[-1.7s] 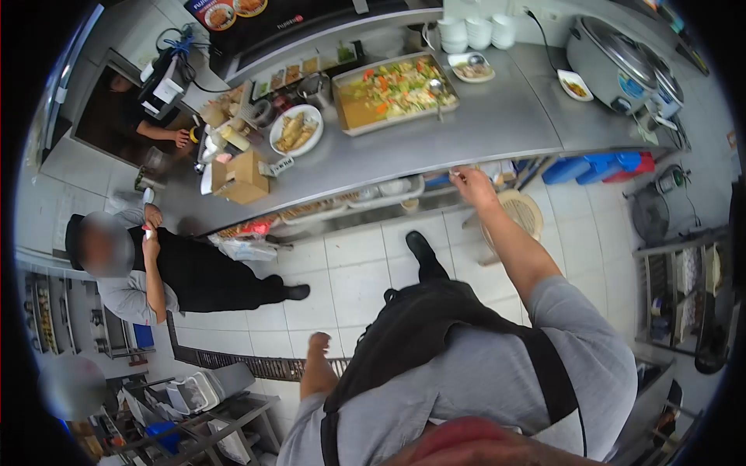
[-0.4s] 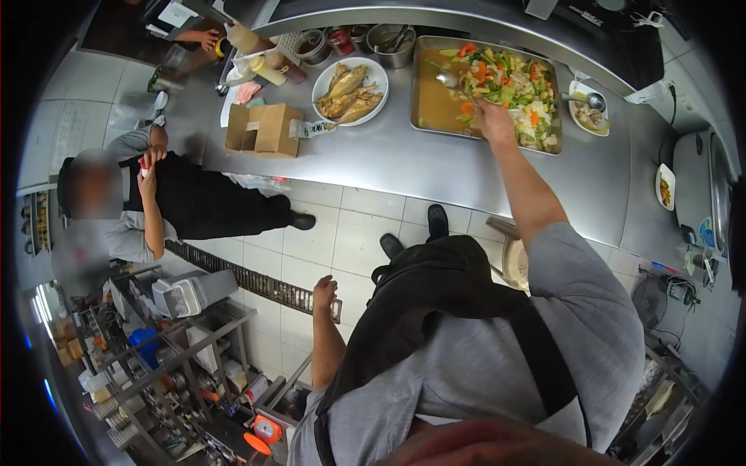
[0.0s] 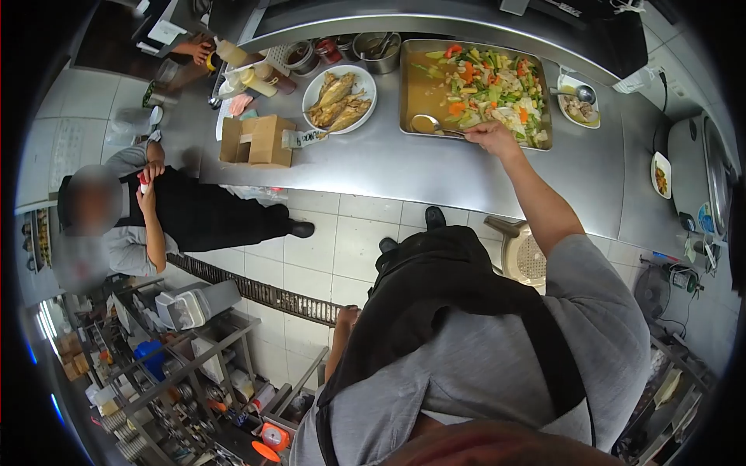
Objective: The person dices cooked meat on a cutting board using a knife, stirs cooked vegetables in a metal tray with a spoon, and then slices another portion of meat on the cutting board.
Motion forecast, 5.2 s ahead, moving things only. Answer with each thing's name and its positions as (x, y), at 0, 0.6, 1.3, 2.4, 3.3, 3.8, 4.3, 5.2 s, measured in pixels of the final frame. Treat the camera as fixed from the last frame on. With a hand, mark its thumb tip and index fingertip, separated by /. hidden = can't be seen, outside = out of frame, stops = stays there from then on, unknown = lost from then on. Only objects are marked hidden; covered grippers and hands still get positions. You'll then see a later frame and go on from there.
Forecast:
metal serving spoon: (436, 127) (552, 88) (457, 59) (441, 125) (547, 104) (443, 91) (432, 125) (479, 79)
left hand: (360, 310)/(363, 308) (356, 269)/(355, 261) (354, 296)/(351, 289) (361, 294)/(361, 288) (359, 285)/(362, 282) (360, 285)/(359, 277) (364, 293)/(364, 287) (354, 269)/(354, 260)
right hand: (467, 136)/(466, 131) (555, 105)/(555, 103) (458, 68)/(458, 66) (473, 133)/(473, 133) (561, 129)/(561, 123) (471, 101)/(472, 96) (465, 131)/(466, 130) (507, 99)/(510, 94)

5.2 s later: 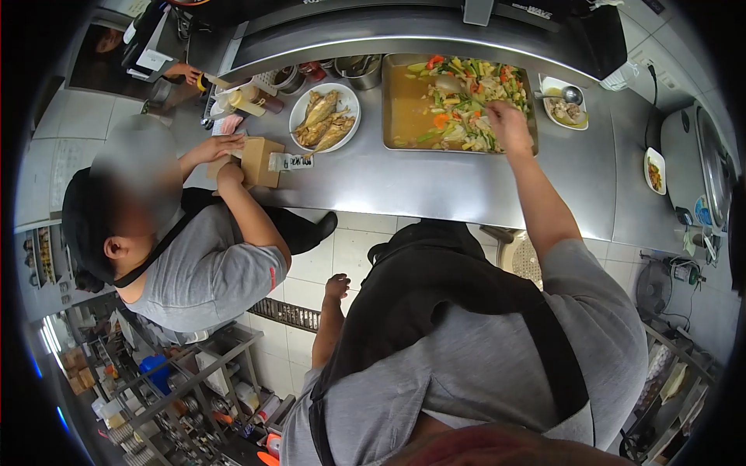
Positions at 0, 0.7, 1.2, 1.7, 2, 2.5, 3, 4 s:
metal serving spoon: (459, 90) (434, 133) (532, 108) hidden hidden hidden hidden hidden
left hand: (349, 282)/(349, 274) (354, 301)/(356, 298) (355, 276)/(355, 267) (354, 303)/(352, 298) (356, 328)/(356, 326) (379, 406)/(380, 403) (419, 389)/(422, 388) outside
right hand: (488, 108)/(491, 103) (470, 142)/(470, 141) (544, 149)/(546, 149) (515, 158)/(519, 149) (380, 249)/(385, 244) (326, 328)/(331, 315) (307, 379)/(306, 364) (333, 465)/outside

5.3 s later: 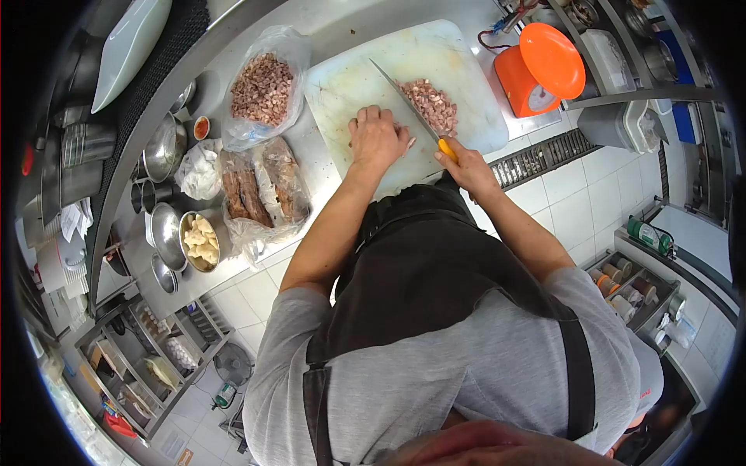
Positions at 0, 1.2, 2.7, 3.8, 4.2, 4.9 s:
kitchen knife with yellow-orange handle: (417, 113) (394, 105) (406, 119) (403, 119) (397, 132) (404, 145)
bunch of cooked meat strips: (394, 128) (396, 132) (389, 141) stops
left hand: (405, 132)/(391, 118) (401, 141)/(388, 121) (389, 136)/(381, 123) (400, 156)/(382, 124) (398, 156)/(377, 125) (383, 141)/(380, 130)
right hand: (438, 156)/(444, 140) (427, 146)/(427, 137) (431, 155)/(433, 150) (433, 154)/(435, 147) (428, 163)/(430, 157) (440, 179)/(444, 175)

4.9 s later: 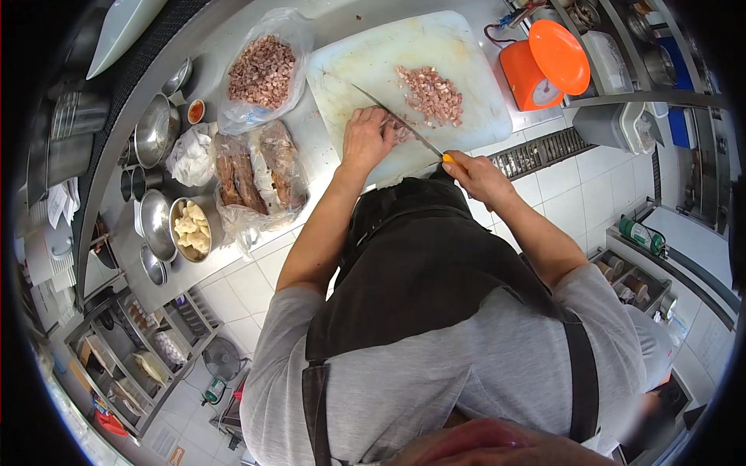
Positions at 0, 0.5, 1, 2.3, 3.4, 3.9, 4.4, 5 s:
kitchen knife with yellow-orange handle: (411, 130) (396, 106) (391, 119) (396, 131) (372, 120) (402, 97) (404, 90) (423, 97)
bunch of cooked meat strips: (393, 128) (392, 127) (390, 129) (383, 135) (378, 137) (386, 119) (377, 106) (383, 113)
left hand: (388, 127)/(385, 115) (386, 128)/(382, 116) (384, 127)/(380, 119) (376, 132)/(374, 122) (374, 139)/(369, 128) (384, 126)/(375, 101) (410, 129)/(409, 121) (364, 107)/(367, 103)
right hand: (448, 166)/(450, 162) (428, 142)/(429, 137) (427, 151)/(429, 146) (433, 164)/(435, 159) (408, 148)/(409, 142) (430, 131)/(433, 131) (430, 127)/(434, 123) (449, 132)/(451, 125)

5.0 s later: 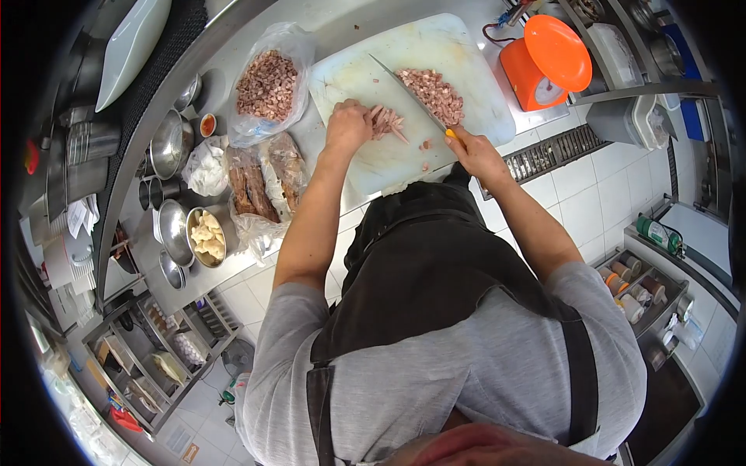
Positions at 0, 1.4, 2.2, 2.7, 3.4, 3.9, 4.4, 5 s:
kitchen knife with yellow-orange handle: (421, 104) (419, 103) (411, 107) (429, 92) (474, 92) (425, 82) (411, 80) (398, 96)
left hand: (365, 117)/(367, 113) (424, 162)/(427, 152) (418, 134)/(417, 132) (429, 131)/(429, 122) (456, 121)/(455, 119) (384, 85)/(381, 84) (383, 93)/(389, 88) (381, 120)/(372, 108)
right hand: (448, 138)/(451, 130) (447, 140)/(450, 133) (439, 144)/(441, 138) (454, 135)/(455, 128) (489, 132)/(489, 127) (451, 126)/(453, 121) (433, 121)/(437, 115) (425, 133)/(429, 125)

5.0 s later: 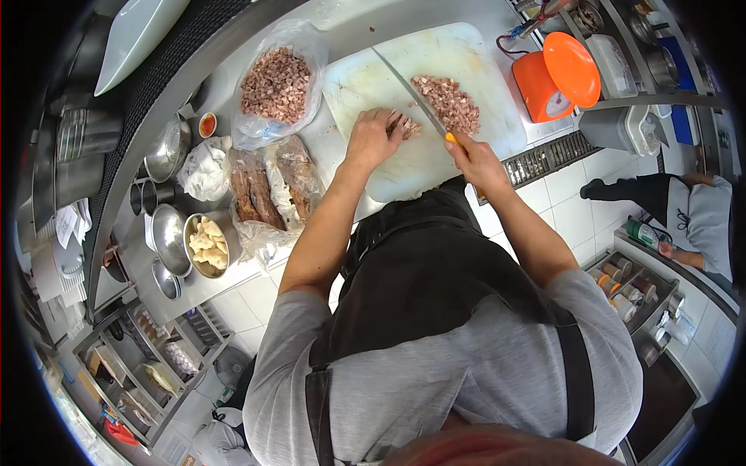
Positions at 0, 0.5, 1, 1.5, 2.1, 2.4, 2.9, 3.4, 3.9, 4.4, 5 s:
kitchen knife with yellow-orange handle: (422, 104) (424, 135) (396, 108) (426, 133) (416, 119) (411, 128) (412, 126) (384, 116) (413, 122) (414, 132) (415, 141)
left hand: (401, 127)/(392, 114) (398, 126)/(398, 119) (399, 124)/(398, 117) (398, 125)/(396, 118) (393, 130)/(392, 121) (393, 127)/(392, 121) (388, 132)/(388, 124) (387, 130)/(387, 125) (393, 137)/(389, 128) (399, 144)/(393, 131) (395, 139)/(393, 133)
right hand: (449, 143)/(451, 134) (462, 174)/(463, 164) (429, 140)/(429, 132) (464, 167)/(465, 168) (453, 155)/(453, 152) (444, 159)/(446, 159) (449, 159)/(450, 157) (418, 148)/(419, 141) (447, 157)/(448, 154) (450, 168)/(451, 162) (452, 173)/(454, 169)

